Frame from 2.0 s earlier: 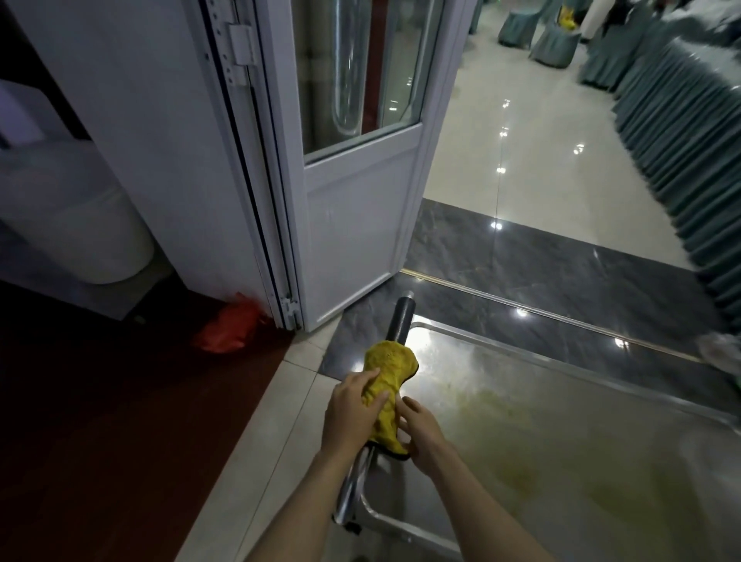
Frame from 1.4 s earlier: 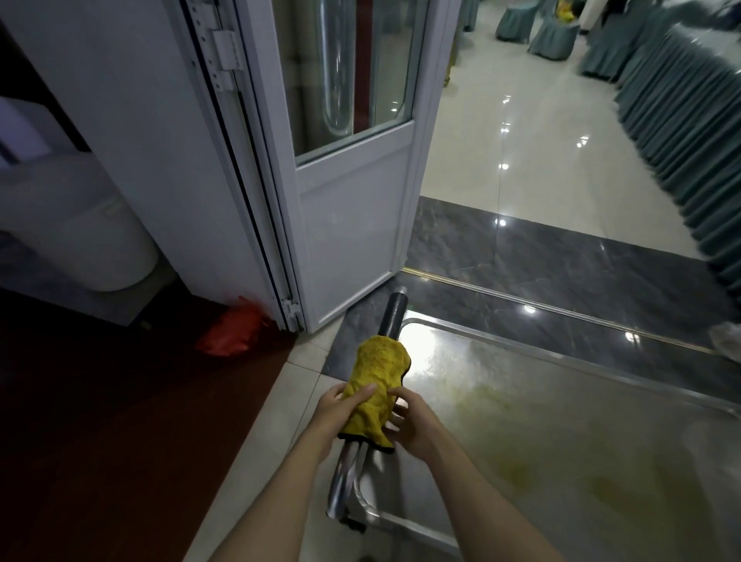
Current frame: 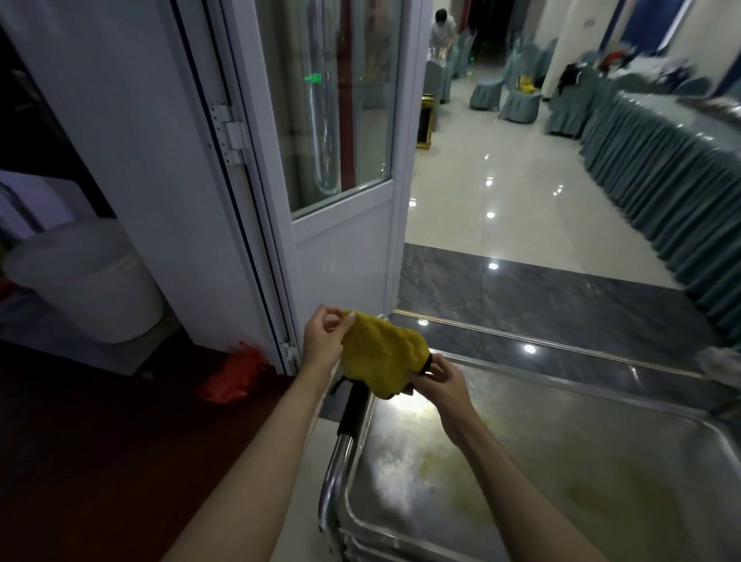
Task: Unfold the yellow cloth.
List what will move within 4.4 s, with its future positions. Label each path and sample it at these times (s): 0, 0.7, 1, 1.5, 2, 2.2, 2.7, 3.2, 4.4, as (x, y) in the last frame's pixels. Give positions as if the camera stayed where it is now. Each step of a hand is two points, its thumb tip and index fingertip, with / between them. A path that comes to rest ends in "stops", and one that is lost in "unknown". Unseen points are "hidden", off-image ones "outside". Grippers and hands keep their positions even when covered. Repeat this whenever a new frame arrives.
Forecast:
yellow cloth with black trim: (382, 353) (394, 348) (436, 352) (524, 352) (523, 374) (532, 357) (524, 328) (511, 369) (496, 327)
left hand: (353, 313)/(346, 317) (425, 283)/(419, 284) (428, 298)/(418, 299) (463, 341)/(447, 347) (472, 319)/(456, 324) (497, 303)/(492, 302) (536, 278)/(550, 274) (508, 260)/(522, 258) (522, 246)/(521, 243)
right hand: (409, 378)/(412, 365) (423, 327)/(408, 291) (452, 320)/(458, 326) (559, 314)/(565, 323) (574, 382)/(584, 381) (579, 383)/(575, 387) (537, 301)/(530, 285) (514, 296)/(486, 320) (537, 264)/(525, 255)

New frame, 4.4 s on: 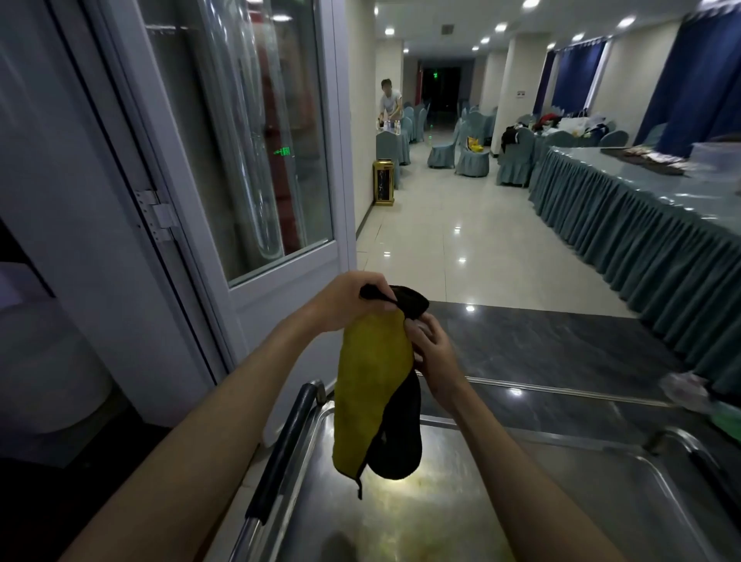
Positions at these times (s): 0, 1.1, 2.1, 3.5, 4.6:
yellow cloth with black trim: (376, 385) (385, 367) (376, 353) (367, 325) (424, 421)
left hand: (391, 304)/(392, 300) (373, 291)/(375, 292) (363, 284)/(373, 280) (367, 257)/(378, 249) (344, 400)/(357, 360)
right hand: (406, 320)/(405, 310) (401, 290)/(403, 288) (417, 301)/(420, 290) (401, 375)/(398, 370) (503, 410)/(500, 421)

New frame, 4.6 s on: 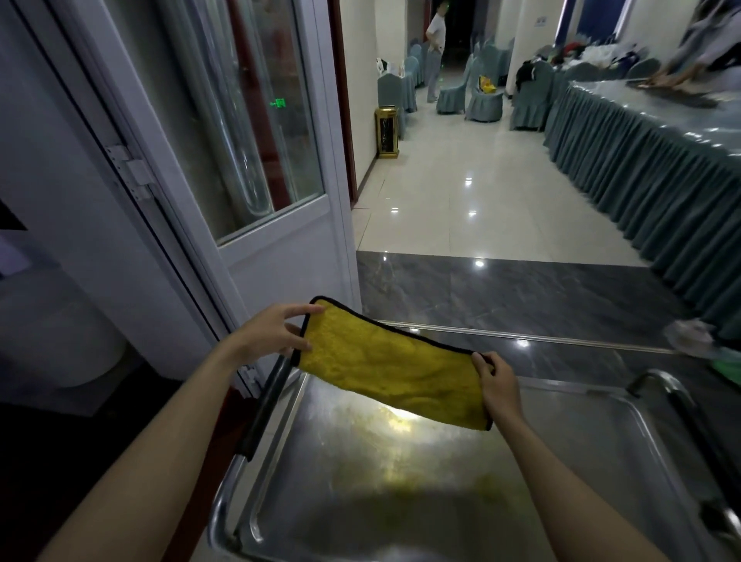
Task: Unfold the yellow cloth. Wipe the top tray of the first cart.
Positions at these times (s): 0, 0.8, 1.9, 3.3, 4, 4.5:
yellow cloth with black trim: (394, 366) (451, 413) (426, 402) (450, 439) (372, 422) (339, 362)
left hand: (311, 347)/(324, 310) (437, 413)/(463, 371) (422, 360)/(413, 362) (443, 469)/(442, 405) (292, 379)/(290, 359) (280, 375)/(279, 354)
right hand: (475, 355)/(472, 365) (464, 375)/(468, 361) (458, 415)/(455, 409) (452, 414)/(448, 410) (369, 411)/(380, 404) (336, 363)/(340, 347)

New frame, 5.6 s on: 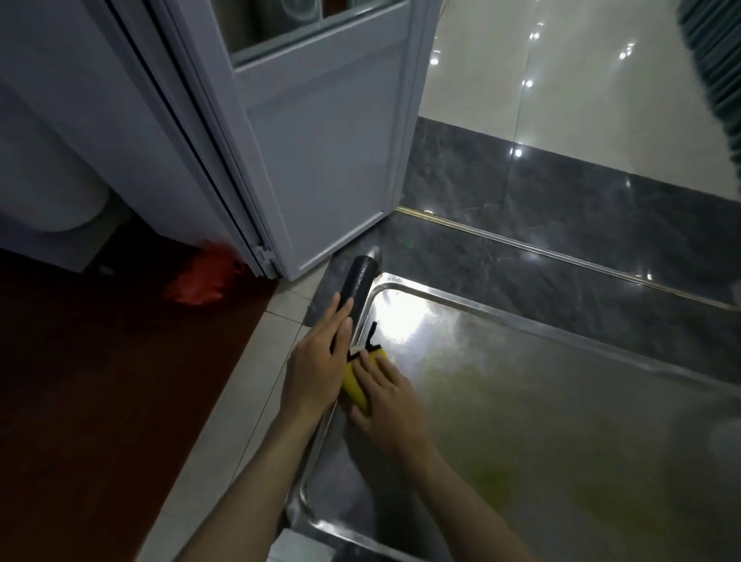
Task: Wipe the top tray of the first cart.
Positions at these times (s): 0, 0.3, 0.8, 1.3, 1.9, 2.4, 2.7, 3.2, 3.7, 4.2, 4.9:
yellow cloth with black trim: (361, 378) (344, 425) (378, 309) (350, 399) (372, 504) (329, 483) (372, 503) (463, 524) (367, 489) (512, 538) (376, 457)
left hand: (350, 321)/(352, 296) (328, 341)/(329, 319) (335, 366)/(323, 325) (318, 371)/(323, 351) (332, 433)/(318, 385) (329, 438)/(317, 387) (329, 440)/(318, 388) (331, 437)/(318, 387) (330, 436)/(319, 388) (334, 437)/(320, 387) (347, 369)/(328, 324)
right hand: (349, 403)/(357, 359) (335, 455)/(340, 409) (372, 322)/(377, 301) (342, 427)/(345, 389) (373, 540)/(368, 501) (308, 518)/(312, 478) (369, 539)/(364, 497) (459, 554)/(459, 510) (366, 526)/(359, 485) outside/(505, 524) (384, 485)/(366, 453)

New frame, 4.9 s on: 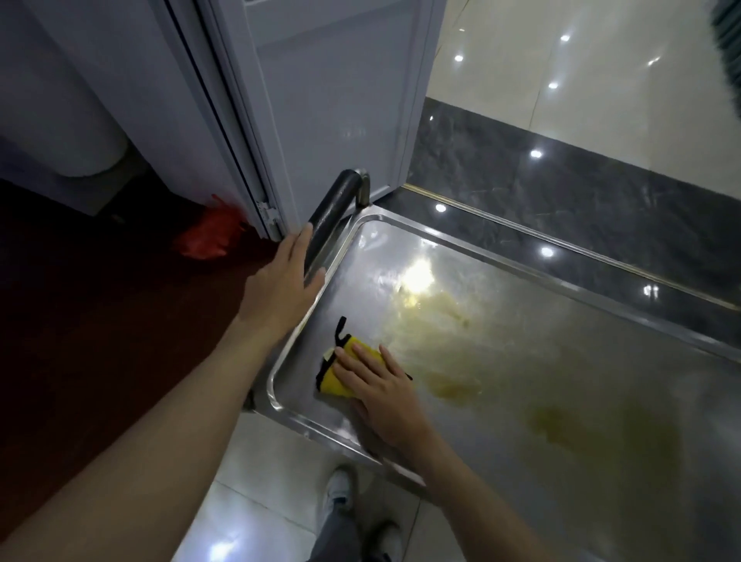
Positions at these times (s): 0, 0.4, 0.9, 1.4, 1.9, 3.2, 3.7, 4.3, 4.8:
yellow cloth with black trim: (347, 367) (430, 247) (344, 279) (354, 264) (444, 256) (473, 287) (362, 361) (449, 327) (414, 385)
left hand: (322, 268)/(308, 224) (326, 274)/(307, 222) (332, 275)/(310, 223) (332, 272)/(310, 222) (332, 270)/(309, 223) (318, 315)/(259, 274) (320, 338)/(272, 288) (332, 322)/(273, 285) (305, 331)/(274, 297)
right hand: (353, 394)/(338, 362) (422, 260)/(428, 243) (340, 303)/(333, 280) (350, 283)/(347, 260) (437, 271)/(445, 249) (465, 303)/(469, 278) (369, 389)/(356, 359) (444, 345)/(449, 317) (423, 413)/(410, 383)

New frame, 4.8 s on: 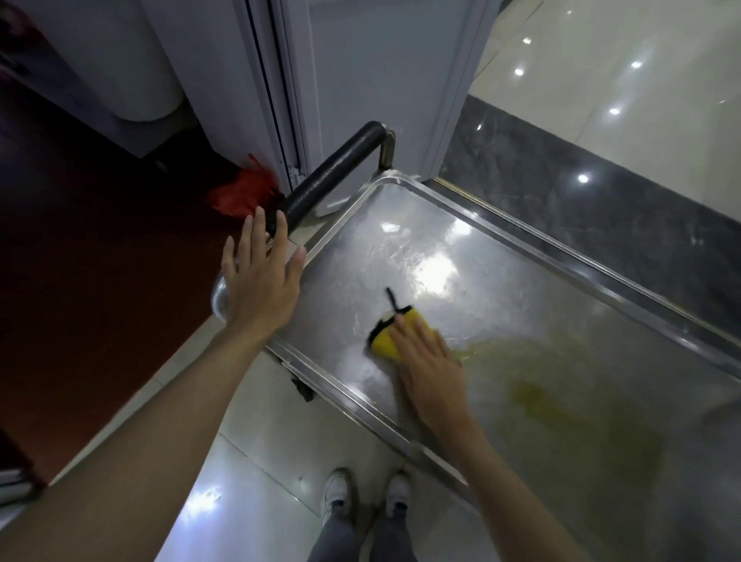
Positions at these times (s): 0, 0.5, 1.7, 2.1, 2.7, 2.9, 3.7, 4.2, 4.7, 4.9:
yellow cloth with black trim: (397, 333) (452, 335) (475, 400) (533, 342) (506, 282) (450, 274) (472, 254) (586, 310) outside (661, 357)
left hand: (299, 248)/(276, 214) (346, 363)/(310, 332) (436, 435)/(413, 417) (438, 408)/(413, 391) (431, 327)/(410, 321) (428, 318)/(408, 306) (444, 308)/(416, 295) (436, 328)/(420, 304) (515, 369)/(492, 347) (498, 364)/(481, 335)
right hand: (400, 360)/(394, 331) (443, 354)/(452, 326) (472, 432)/(465, 395) (540, 369)/(531, 337) (506, 298)/(497, 274) (456, 294)/(444, 270) (460, 263)/(462, 243) (577, 330)/(586, 301) (731, 405)/outside (641, 375)/(662, 341)

